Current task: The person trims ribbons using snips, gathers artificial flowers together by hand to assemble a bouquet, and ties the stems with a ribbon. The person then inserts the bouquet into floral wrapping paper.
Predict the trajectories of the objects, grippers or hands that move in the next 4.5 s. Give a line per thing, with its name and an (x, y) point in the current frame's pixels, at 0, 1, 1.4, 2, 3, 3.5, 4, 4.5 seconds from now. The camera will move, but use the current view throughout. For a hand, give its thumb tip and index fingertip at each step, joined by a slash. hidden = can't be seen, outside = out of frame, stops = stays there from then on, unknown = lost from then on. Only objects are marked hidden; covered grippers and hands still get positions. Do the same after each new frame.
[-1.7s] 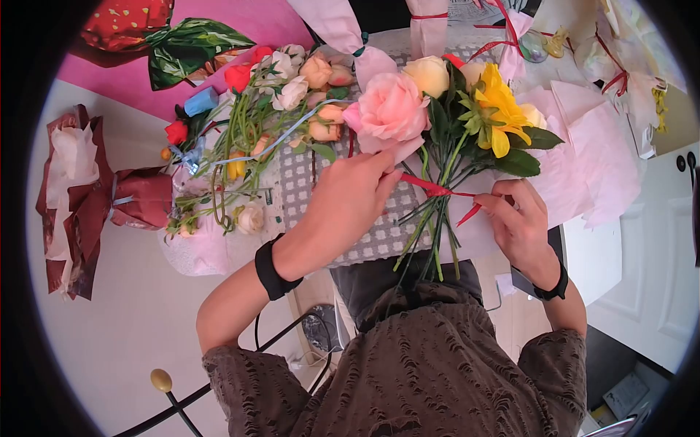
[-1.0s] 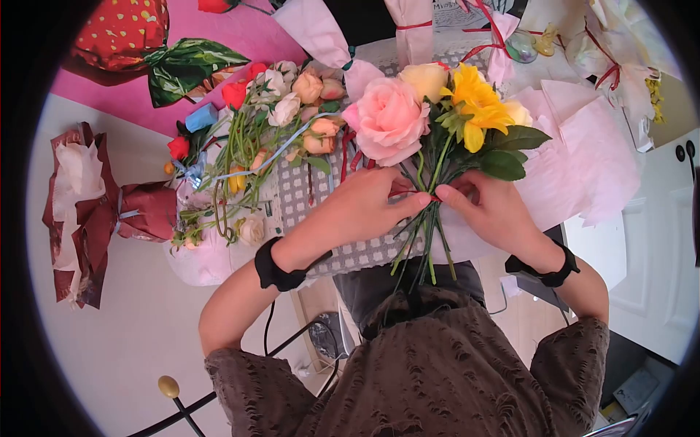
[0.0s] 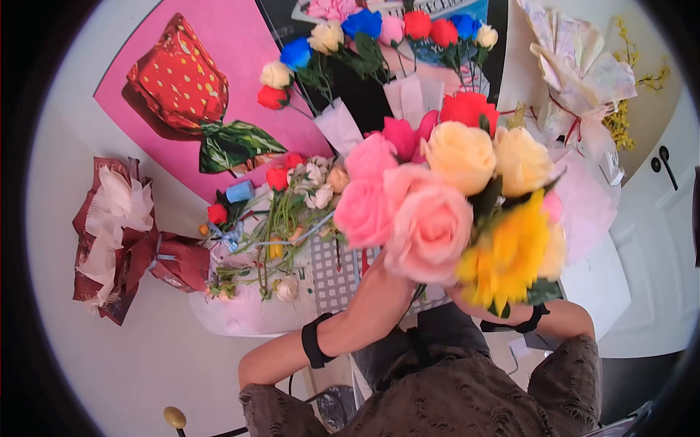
mixed artificial flower bouquet: (451, 213) (432, 192) (429, 208) (457, 197) (500, 191) (502, 193) (509, 188) (527, 192)
red printed ribbon: (424, 286) (418, 253) hidden hidden (452, 244) (443, 261) hidden hidden
left hand: (412, 280)/(415, 254) (421, 266)/(406, 264) (422, 275)/(417, 258) (441, 310)/(413, 251) (417, 315)/(390, 277) (407, 288)/(411, 263) (414, 280)/(423, 262) (385, 272)/(409, 260)
right hand: (456, 250)/(443, 252) (420, 263)/(439, 267) (418, 268)/(417, 261) (435, 239)/(431, 232) (469, 207)/(458, 215) (467, 217)/(460, 208) (464, 219)/(458, 227) (443, 238)/(443, 237)

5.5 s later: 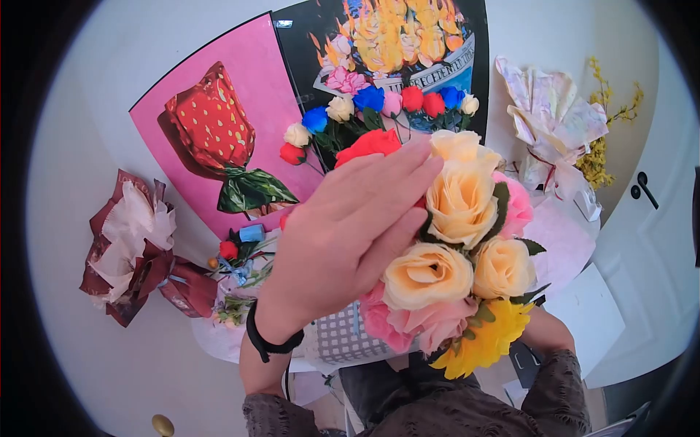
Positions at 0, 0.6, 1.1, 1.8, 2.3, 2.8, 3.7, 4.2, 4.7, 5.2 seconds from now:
mixed artificial flower bouquet: (448, 251) (452, 260) (457, 263) (437, 214) (455, 244) (458, 264) (483, 256) (463, 261) (464, 205) (450, 244)
left hand: (402, 211)/(429, 165) (413, 258)/(410, 158) (444, 221)/(459, 152) (458, 289)/(459, 291) (443, 295)/(458, 263) (443, 240)/(458, 175) (336, 180)/(356, 171) (387, 240)/(410, 193) (382, 256)/(390, 249) (437, 298)/(430, 293)
right hand: (459, 250)/(463, 259) (439, 243)/(442, 247) (433, 244)/(436, 243) (431, 245)/(432, 237) (438, 254)/(438, 242) (444, 239)/(435, 231) (481, 274)/(491, 274) (434, 257)/(448, 265) (422, 250)/(442, 267) (425, 268)/(433, 282)

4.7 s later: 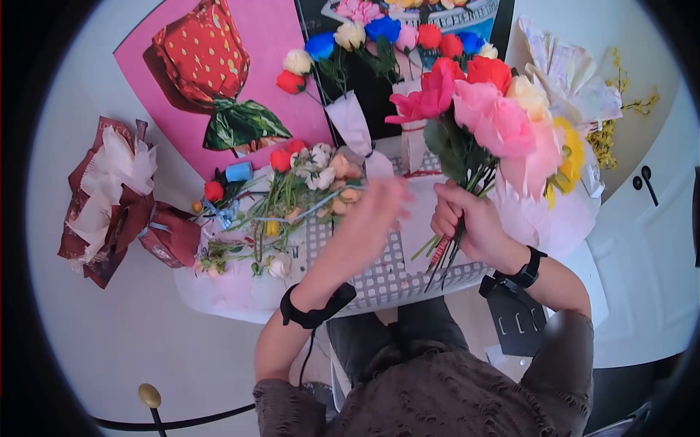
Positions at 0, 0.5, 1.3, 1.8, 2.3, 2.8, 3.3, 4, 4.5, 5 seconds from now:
mixed artificial flower bouquet: (487, 147) (461, 190) (439, 196) (428, 205) (425, 203) (420, 206) stops
red printed ribbon: (440, 249) (434, 241) (429, 238) (426, 236) (431, 237) (424, 239) stops
left hand: (396, 191)/(402, 185) (444, 247)/(435, 241) (436, 237)/(429, 235) (425, 237)/(416, 240) (421, 234)/(403, 242) (407, 237)/(397, 242) (395, 234)/(387, 242) (406, 242)/(409, 234) (421, 242)/(428, 228) (414, 238)/(420, 229)
right hand: (439, 189)/(459, 211) (432, 213)/(440, 229) (438, 223)/(427, 232) (441, 237)/(439, 238) (452, 237)/(453, 237) (454, 234)/(453, 236) (455, 243)/(455, 243) (433, 248)/(434, 233) (429, 238)/(420, 215) (427, 246)/(433, 214)

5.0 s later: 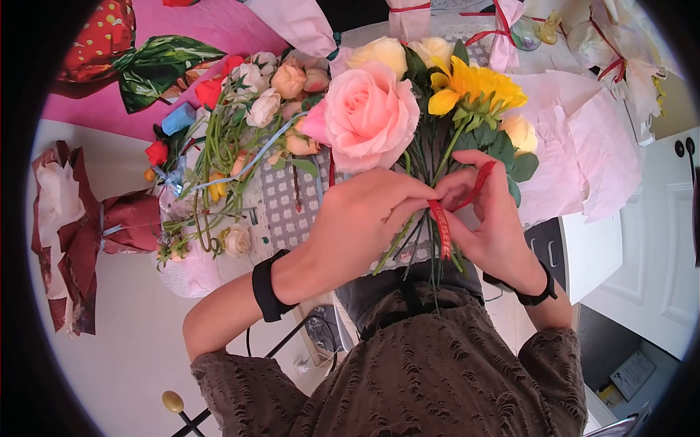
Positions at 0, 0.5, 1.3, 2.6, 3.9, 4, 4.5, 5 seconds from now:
left hand: (419, 209)/(429, 197) (414, 205)/(413, 189) (418, 213)/(435, 203) (415, 197)/(415, 186) (411, 201)/(409, 191) stops
right hand: (439, 214)/(453, 163) (457, 224)/(454, 210) (434, 199)/(436, 183) (438, 202)/(437, 191) (452, 216)/(458, 204) (453, 209)/(457, 190) (454, 207)/(457, 198) (444, 217)/(455, 203)

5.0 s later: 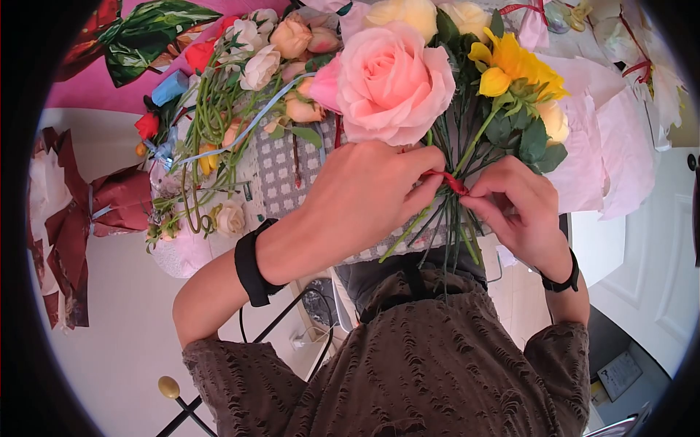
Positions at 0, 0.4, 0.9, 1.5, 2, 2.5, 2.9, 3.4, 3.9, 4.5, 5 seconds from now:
red printed ribbon: (453, 182) (456, 185) (453, 180) (455, 185) (461, 180) (462, 175) (463, 172) (461, 175) (469, 180) (482, 188) (454, 144)
left hand: (429, 184)/(427, 175) (426, 185)/(426, 176) (424, 185)/(424, 176) (429, 181)/(426, 170) (432, 186)/(428, 174) (430, 182)/(429, 169) (435, 173)/(439, 162) (427, 177)/(423, 168) (411, 195)/(399, 177) (451, 191)/(459, 177) (448, 194)/(456, 184)
right hand: (467, 204)/(483, 189) (475, 206)/(482, 196) (484, 205)/(484, 185) (470, 208)/(481, 191) (494, 189)/(496, 185) (487, 180)/(485, 180) (506, 162)/(506, 181) (492, 179)/(497, 191) (490, 183)/(487, 193) (488, 186)/(487, 189) (483, 205)/(491, 199)

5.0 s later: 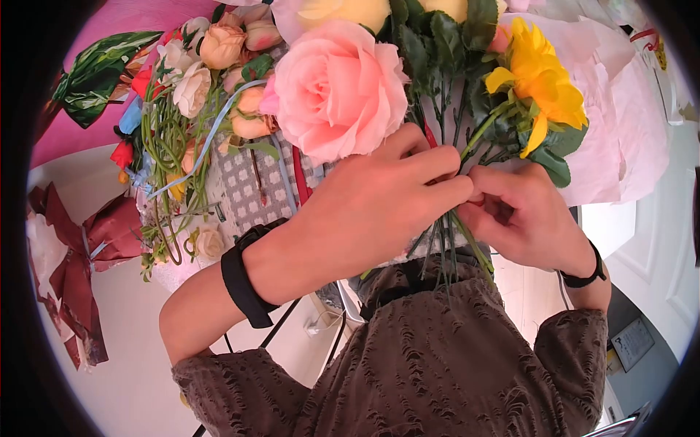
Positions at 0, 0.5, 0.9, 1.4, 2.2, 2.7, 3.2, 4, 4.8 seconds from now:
mixed artificial flower bouquet: (432, 104) (436, 119) (441, 117) (437, 113) (456, 81) (493, 63) (508, 71) (433, 56) (370, 62)
red printed ribbon: (431, 140) (433, 142) (469, 188) (456, 192) (478, 228) (496, 276) (479, 310) (445, 261) (428, 264)
left hand: (428, 205)/(435, 194) (425, 213)/(441, 197) (422, 207)/(438, 191) (387, 254)/(367, 211) (451, 283)/(441, 198) (452, 314)/(471, 227) (454, 303)/(462, 269) (360, 264)/(399, 217) (338, 263)/(375, 236)
right hand: (472, 214)/(482, 207) (466, 211)/(477, 199) (477, 228)/(490, 197) (487, 225)/(501, 199) (459, 260)/(455, 207) (477, 314)/(471, 240) (496, 333)/(487, 297) (512, 257)/(484, 244) (506, 260)/(520, 256)

